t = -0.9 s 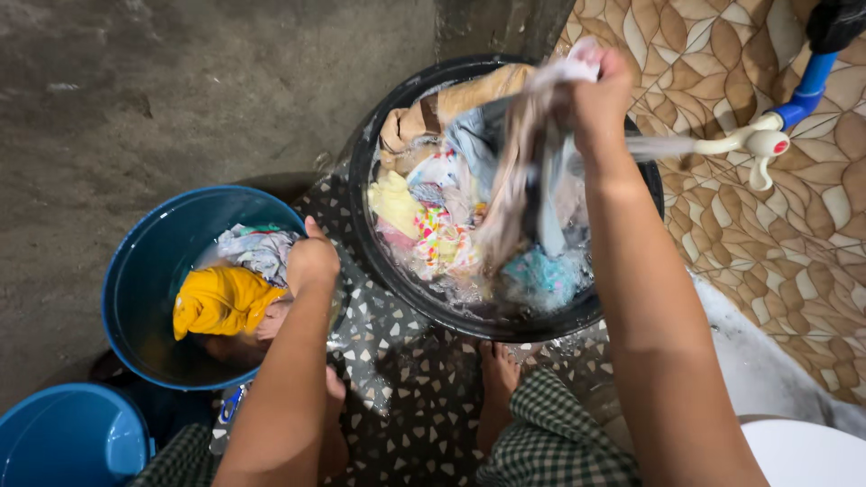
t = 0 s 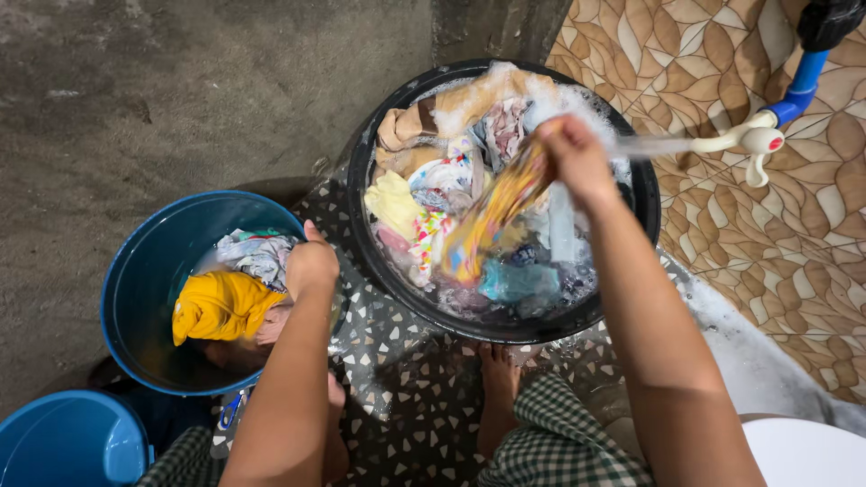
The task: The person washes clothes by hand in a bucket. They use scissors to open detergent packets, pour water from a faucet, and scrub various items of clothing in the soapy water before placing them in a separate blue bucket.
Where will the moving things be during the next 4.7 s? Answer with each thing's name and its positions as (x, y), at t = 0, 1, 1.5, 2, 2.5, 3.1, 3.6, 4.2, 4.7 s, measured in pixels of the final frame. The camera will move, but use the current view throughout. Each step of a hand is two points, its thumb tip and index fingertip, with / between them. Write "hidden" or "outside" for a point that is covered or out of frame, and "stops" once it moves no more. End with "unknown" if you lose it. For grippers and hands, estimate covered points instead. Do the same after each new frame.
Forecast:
yellow cartoon-print garment: (498, 210) (536, 204) (651, 166) (508, 214) (534, 246) (564, 284) stops
dark blue patterned cloth: hidden (552, 263) (552, 263) (552, 263) (552, 263) (552, 263) (512, 249) (490, 256) hidden
gray garment: hidden hidden hidden hidden hidden hidden hidden (532, 194) (479, 220)
light blue garment: (560, 223) (560, 223) (560, 223) (540, 208) (521, 195) (529, 236) (583, 247) stops
left hand: (306, 224)/(314, 257) (450, 255)/(423, 210) (480, 164)/(470, 173) (475, 278)/(464, 237) (501, 307)/(488, 286) (474, 286)/(467, 261) (494, 288)/(486, 274) (478, 273)/(463, 272) (470, 250)/(455, 235)
right hand: (542, 139)/(538, 139) (525, 139)/(506, 148) (763, 108)/(736, 102) (532, 206)/(546, 194) (514, 232)/(504, 231) (494, 210)/(504, 195) (573, 199)/(587, 189) (498, 220)/(503, 204) (513, 215)/(512, 197)

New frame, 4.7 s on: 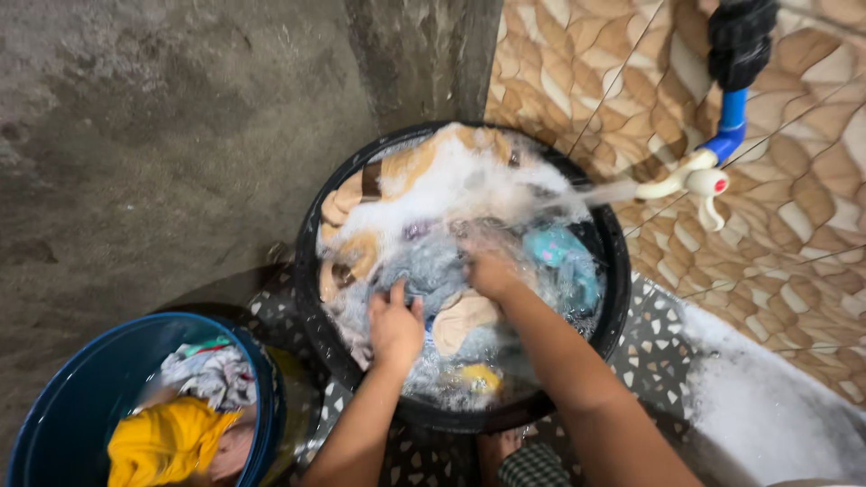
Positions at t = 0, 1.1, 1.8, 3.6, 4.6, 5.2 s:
turquoise cloth: (564, 264) (564, 264) (564, 264) (402, 319) hidden hidden
gray garment: (433, 268) (437, 299) hidden (217, 389) stops
pink and white garment: hidden hidden hidden hidden (425, 250) (428, 267)
beige cloth: (463, 321) (463, 321) (463, 321) (463, 321) (470, 314) (468, 338)
left hand: (424, 307)/(406, 292) (425, 244)/(449, 241) (449, 298)/(443, 285) (423, 309)/(409, 277) (355, 257)/(378, 254) (438, 311)/(416, 261)
right hand: (464, 260)/(461, 240) (420, 275)/(442, 276) (489, 275)/(497, 256) (503, 246)/(507, 237) (410, 347)/(399, 294) (520, 253)/(523, 252)

